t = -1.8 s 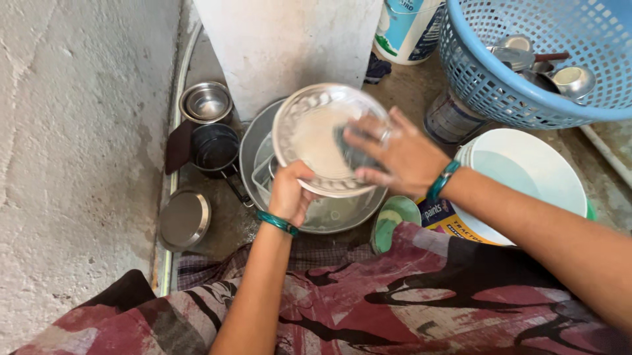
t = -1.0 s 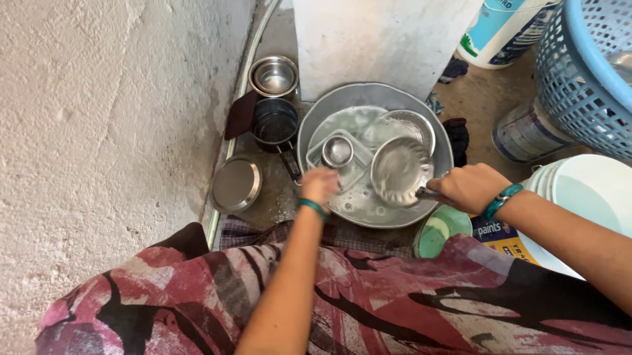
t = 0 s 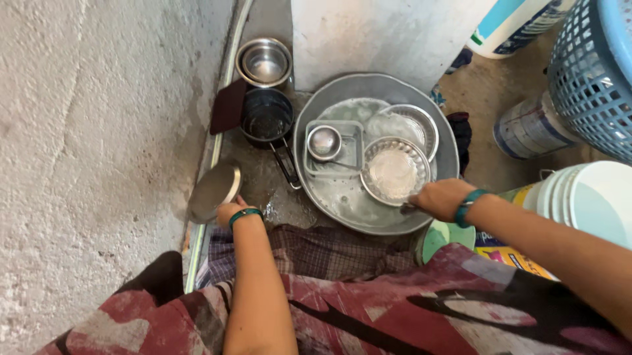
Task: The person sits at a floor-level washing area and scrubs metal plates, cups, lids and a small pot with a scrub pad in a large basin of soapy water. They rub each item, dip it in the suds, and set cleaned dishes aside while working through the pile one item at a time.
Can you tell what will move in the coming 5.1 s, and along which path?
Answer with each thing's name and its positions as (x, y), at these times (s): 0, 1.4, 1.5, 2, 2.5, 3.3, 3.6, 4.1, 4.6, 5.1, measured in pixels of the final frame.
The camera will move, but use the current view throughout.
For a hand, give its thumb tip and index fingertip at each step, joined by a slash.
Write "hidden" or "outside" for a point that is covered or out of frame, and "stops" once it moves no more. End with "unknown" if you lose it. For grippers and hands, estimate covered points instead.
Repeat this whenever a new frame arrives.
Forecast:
flat round steel lid: (215, 191) (390, 140) (390, 177) (369, 184) (387, 195) (404, 225) (410, 239) (436, 239) (487, 252) (449, 241)
green scrub pad: (410, 207) (391, 168) (418, 142) (390, 157) (401, 139) (419, 159) (418, 166) (443, 173) (499, 170) (470, 173)
left hand: (216, 200)/(223, 194) (339, 141)/(347, 150) (346, 151)/(354, 163) (322, 159)/(329, 163) (354, 159)/(356, 163) (425, 193)/(400, 176) (425, 202)/(405, 181) (460, 194)/(447, 176) (511, 211)/(521, 185) (469, 203)/(435, 192)
right hand: (424, 205)/(417, 204) (387, 183)/(399, 144) (411, 142)/(430, 97) (381, 142)/(398, 96) (394, 123)/(409, 79) (421, 137)/(419, 135) (411, 149)/(416, 141) (439, 159)/(440, 149) (491, 172)/(504, 153) (469, 166)/(462, 158)

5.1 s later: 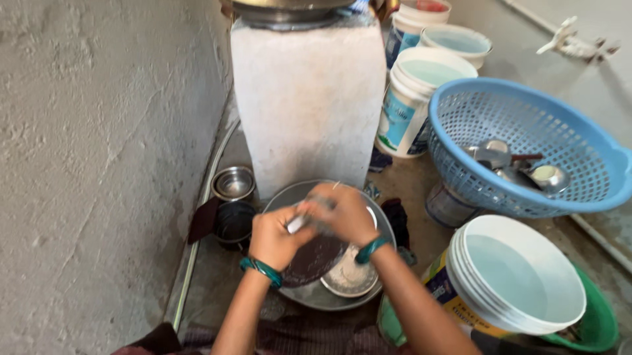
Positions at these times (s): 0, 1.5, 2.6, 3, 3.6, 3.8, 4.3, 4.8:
flat round steel lid: (312, 251) (302, 245) (299, 214) (297, 229) (250, 230) (266, 232) (306, 251) (293, 251)
green scrub pad: (318, 209) (316, 206) (269, 223) (347, 196) (262, 236) (255, 230) (329, 216) (315, 216)
left hand: (317, 225)/(299, 223) (307, 229)/(301, 219) (246, 208)/(266, 207) (249, 216)/(263, 239) (236, 241)/(218, 227) (245, 242)/(230, 227) (293, 248)/(285, 231) (278, 241)/(270, 232)
right hand: (313, 204)/(314, 202) (304, 199)/(311, 198) (265, 235)/(250, 209) (325, 182)/(326, 198) (261, 225)/(256, 221) (253, 232)/(249, 209) (322, 191)/(324, 209) (313, 192)/(313, 203)

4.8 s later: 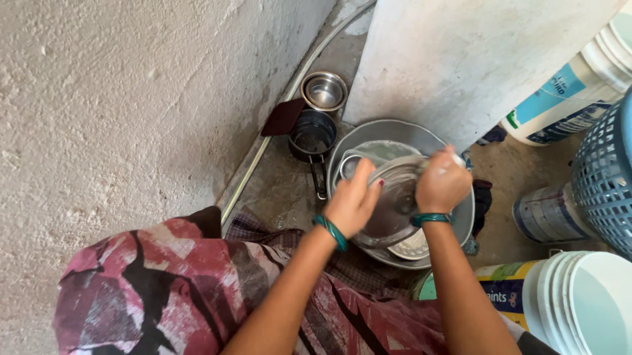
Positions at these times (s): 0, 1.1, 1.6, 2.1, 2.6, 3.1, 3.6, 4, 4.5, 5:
flat round steel lid: (393, 202) (381, 207) (376, 191) (381, 193) (376, 185) (342, 160) (315, 174) (371, 199) (362, 207) (344, 215)
green scrub pad: (427, 173) (437, 164) (444, 164) (464, 160) (442, 158) (398, 153) (361, 183) (391, 177) (373, 181) (349, 174)
left hand: (380, 184)/(375, 170) (385, 178)/(377, 176) (388, 178)/(374, 183) (401, 181)/(387, 182) (385, 170)/(373, 182) (336, 154)/(337, 165) (304, 159)/(299, 163) (271, 171)/(272, 171) (276, 145)/(280, 148) (276, 107)/(277, 113)
right hand: (443, 145)/(431, 156) (444, 142)/(432, 151) (453, 140)/(440, 158) (464, 139)/(453, 149) (436, 140)/(441, 134) (369, 165)/(381, 131) (350, 192)/(350, 185) (376, 177)/(389, 174) (364, 184)/(374, 182) (338, 179)/(342, 176)

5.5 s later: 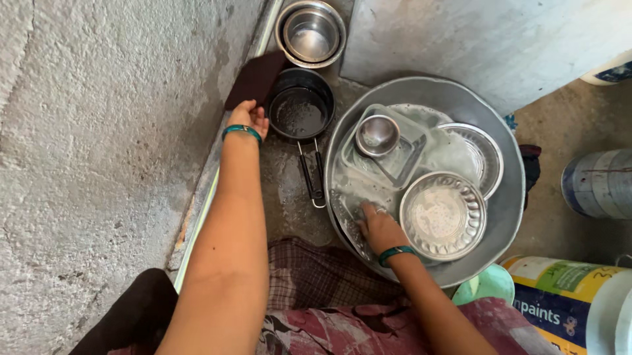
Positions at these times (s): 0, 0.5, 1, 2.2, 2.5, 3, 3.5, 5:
brown rectangular plastic lid: (255, 81) (309, 117) (406, 222) (485, 333) (455, 266) (464, 259) (434, 281) (440, 259)
green scrub pad: (369, 219) (411, 225) outside outside outside outside hidden outside
left hand: (254, 93)/(254, 98) (294, 143)/(299, 152) (396, 316)/(388, 282) outside outside/(468, 299) outside/(448, 305) outside/(455, 352) outside/(439, 354)
right hand: (359, 220)/(364, 204) (401, 194)/(401, 213) outside outside outside/(566, 334) outside/(503, 325) outside outside

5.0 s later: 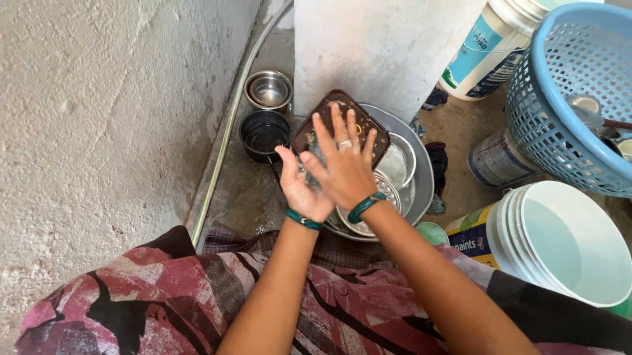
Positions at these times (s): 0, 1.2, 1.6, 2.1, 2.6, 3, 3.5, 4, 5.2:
brown rectangular plastic lid: (339, 136) (360, 148) (357, 154) (352, 152) (356, 157) (337, 141) (343, 138) (329, 132) (331, 138)
green scrub pad: (316, 161) (340, 157) (361, 128) (357, 135) (349, 139) (349, 142) (331, 132) (358, 135) (328, 138)
left hand: (272, 150)/(317, 124) (308, 142)/(345, 139) (315, 150)/(346, 142) (310, 150)/(348, 140) (308, 150)/(348, 143) (286, 143)/(329, 133) (309, 138)/(341, 134) (285, 134)/(309, 122) (277, 137)/(305, 106)
right hand: (304, 159)/(318, 119) (325, 163)/(338, 127) (345, 133)/(376, 98) (348, 137)/(351, 112) (341, 147)/(341, 128) (355, 149)/(346, 137) (345, 138)/(339, 118) (366, 139)/(360, 129) (333, 149)/(329, 136)

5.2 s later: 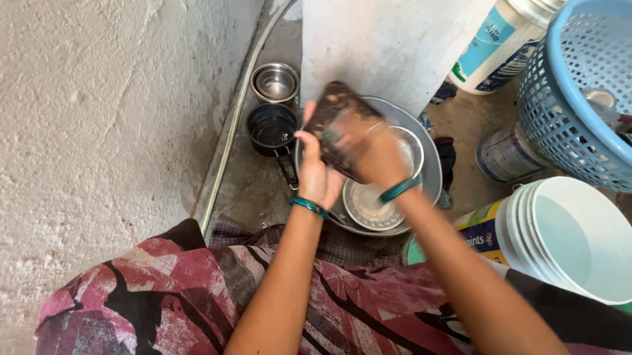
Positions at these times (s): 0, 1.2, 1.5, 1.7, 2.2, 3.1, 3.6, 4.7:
brown rectangular plastic lid: (343, 131) (341, 142) (363, 158) (358, 157) (332, 174) (429, 155) (369, 157) (367, 146)
green scrub pad: (339, 131) (364, 139) (374, 130) (383, 125) (355, 153) (422, 165) hidden (456, 198)
left hand: (289, 129)/(317, 98) (295, 136)/(316, 111) (319, 143)/(342, 121) (320, 141)/(347, 122) (320, 153)/(330, 152) (399, 144)/(416, 145) (348, 146)/(370, 138) (347, 171)/(346, 176)
right hand: (344, 142)/(340, 129) (357, 148)/(356, 139) (368, 135)/(367, 125) (385, 127)/(394, 115) (349, 168)/(365, 154) (431, 157)/(434, 129) (361, 157)/(382, 125) (450, 194)/(450, 204)

